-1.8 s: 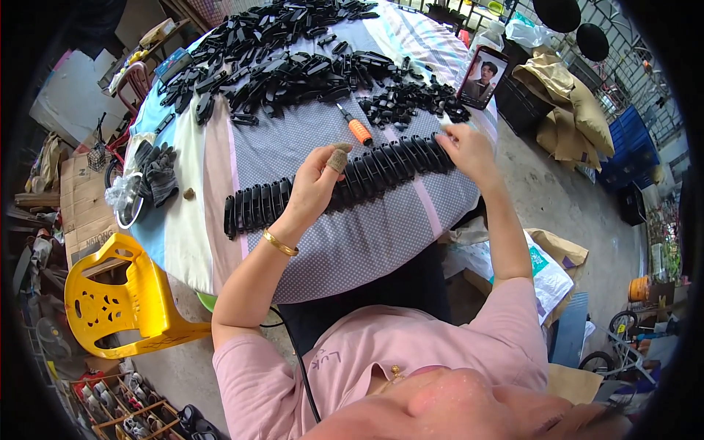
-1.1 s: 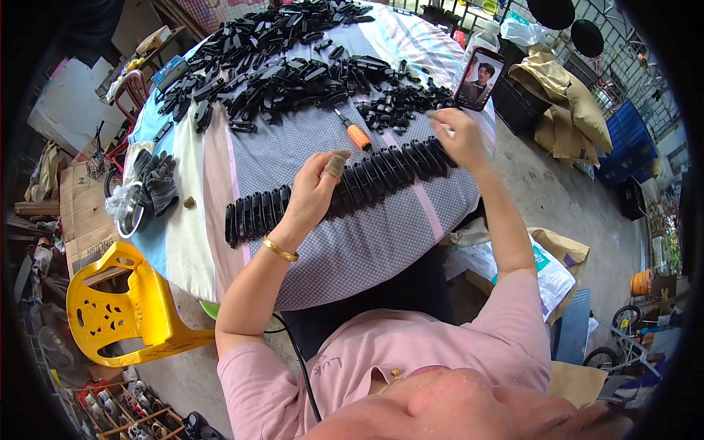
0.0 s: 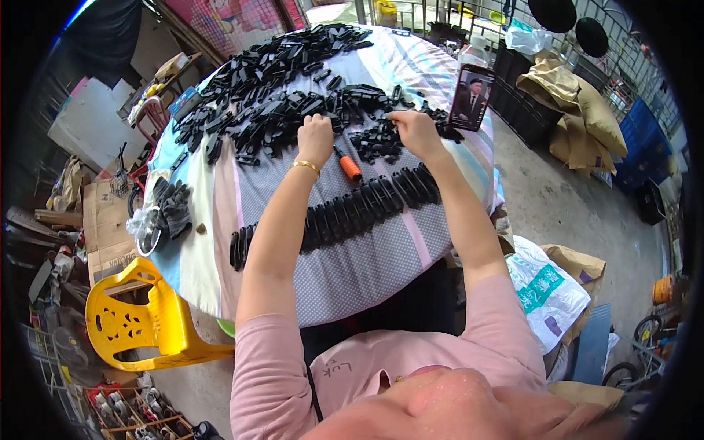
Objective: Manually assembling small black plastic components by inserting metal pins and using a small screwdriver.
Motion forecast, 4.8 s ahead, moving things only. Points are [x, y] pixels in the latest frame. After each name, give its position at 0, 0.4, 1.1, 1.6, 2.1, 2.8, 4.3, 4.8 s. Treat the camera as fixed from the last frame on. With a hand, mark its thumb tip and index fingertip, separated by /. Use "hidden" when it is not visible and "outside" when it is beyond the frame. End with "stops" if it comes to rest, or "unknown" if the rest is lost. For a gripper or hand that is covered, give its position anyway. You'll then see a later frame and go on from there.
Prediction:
long black plastic clip: [332, 123] [324, 137] [298, 188] [305, 195] [293, 187] [439, 175] stops
long black plastic clip: hidden hidden hidden hidden hidden hidden [309, 146] [324, 197]
small black plastic insert: hidden [389, 105] [299, 173] [306, 173] hidden hidden hidden hidden
small black plastic insert: hidden hidden hidden hidden hidden hidden [430, 138] [338, 175]
left hand: [329, 133]/[326, 125] [329, 148]/[319, 134] [296, 183]/[294, 168] [301, 186]/[313, 173] [297, 183]/[304, 170] [310, 184]/[325, 179] [318, 151]/[315, 142] [327, 184]/[340, 170]
right hand: [395, 120]/[389, 115] [390, 114]/[385, 104] [311, 177]/[311, 169] [319, 177]/[315, 167] [309, 199]/[308, 185] [445, 170]/[448, 159] [430, 146]/[428, 136] [348, 183]/[349, 175]

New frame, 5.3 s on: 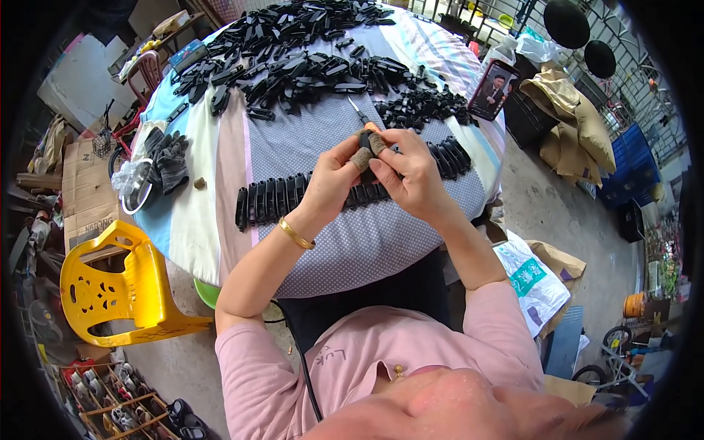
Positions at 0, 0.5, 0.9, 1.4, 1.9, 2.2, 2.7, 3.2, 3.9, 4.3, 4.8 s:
orange-handled screwdriver: [366, 122] [366, 122] [366, 122] [370, 126] [402, 117] [491, 121] [473, 116] [472, 119] [465, 111] [462, 108] [454, 112]
long black plastic clip: [366, 154] [468, 130] [467, 150] stops
left hand: [365, 150]/[374, 135] [363, 144]/[371, 137] [367, 152]/[375, 151] [348, 142]/[352, 136] [351, 138]/[352, 131] [403, 100]/[403, 99] [487, 95]/[483, 97] [487, 103]/[482, 106] [474, 102]/[474, 101] [475, 93]/[471, 95] [464, 104]/[466, 104]
right hand: [375, 162]/[378, 148] [465, 142]/[469, 124] [465, 146]/[466, 143] [374, 121]/[382, 114] [401, 108]/[392, 98] [491, 85]/[481, 98] [464, 97]/[454, 110] [467, 103]/[459, 112] [454, 105]/[448, 106] [452, 93]/[446, 100] [444, 109]/[439, 112]

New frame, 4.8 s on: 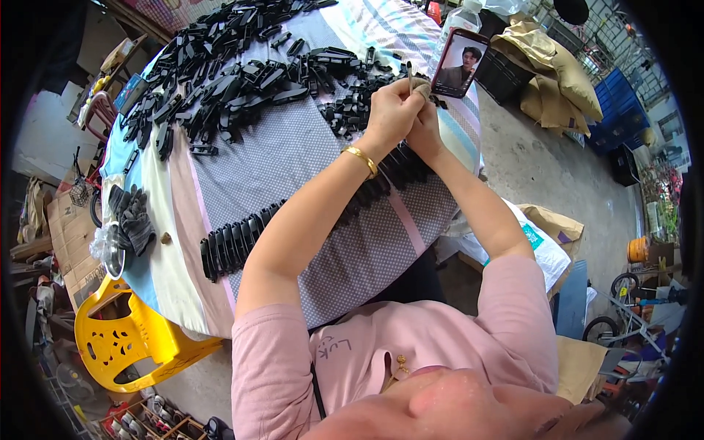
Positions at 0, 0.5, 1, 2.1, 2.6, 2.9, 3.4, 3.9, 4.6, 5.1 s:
orange-handled screwdriver: [411, 106] [406, 108] [396, 112] [373, 120] [355, 128] [351, 123] [340, 129] [326, 139] [324, 145] [316, 150]
left hand: [424, 90]/[426, 88] [421, 95]/[421, 92] [408, 91]/[407, 89] [391, 93]/[390, 90] [370, 100]/[375, 98] [368, 95]/[369, 94] [355, 99]/[358, 105] [344, 106]/[349, 105] [334, 112]/[341, 118] [327, 116]/[336, 114]
right hand: [401, 100]/[396, 104] [394, 102]/[390, 104] [382, 101]/[374, 106] [363, 107]/[359, 111] [348, 114]/[343, 118] [342, 115]/[338, 121] [332, 118]/[330, 128] [323, 124]/[322, 132] [315, 125]/[316, 139] [311, 133]/[310, 143]

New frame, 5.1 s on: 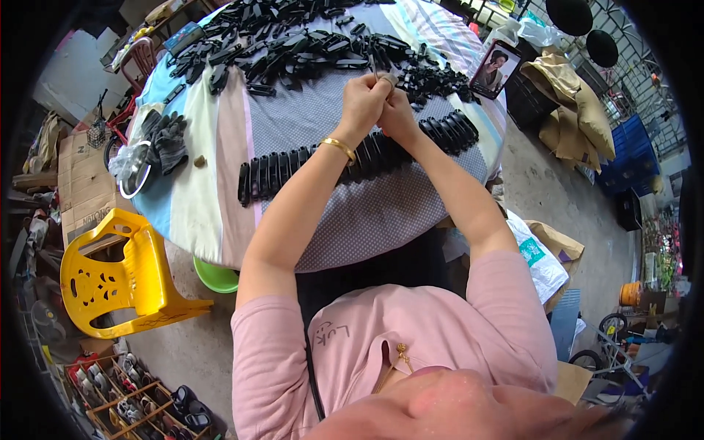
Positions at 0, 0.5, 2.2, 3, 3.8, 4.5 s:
orange-handled screwdriver: [380, 99] [384, 98] [355, 103] [345, 104] [340, 103] [323, 107]
left hand: [387, 80]/[394, 82] [395, 76]/[395, 77] [362, 86]/[366, 87] [340, 72]/[350, 79] [344, 72]/[345, 79] [324, 80]/[330, 83]
right hand: [369, 92]/[366, 101] [369, 87]/[367, 92] [341, 97]/[339, 108] [325, 87]/[325, 104] [323, 94]/[324, 112] [305, 101]/[305, 115]

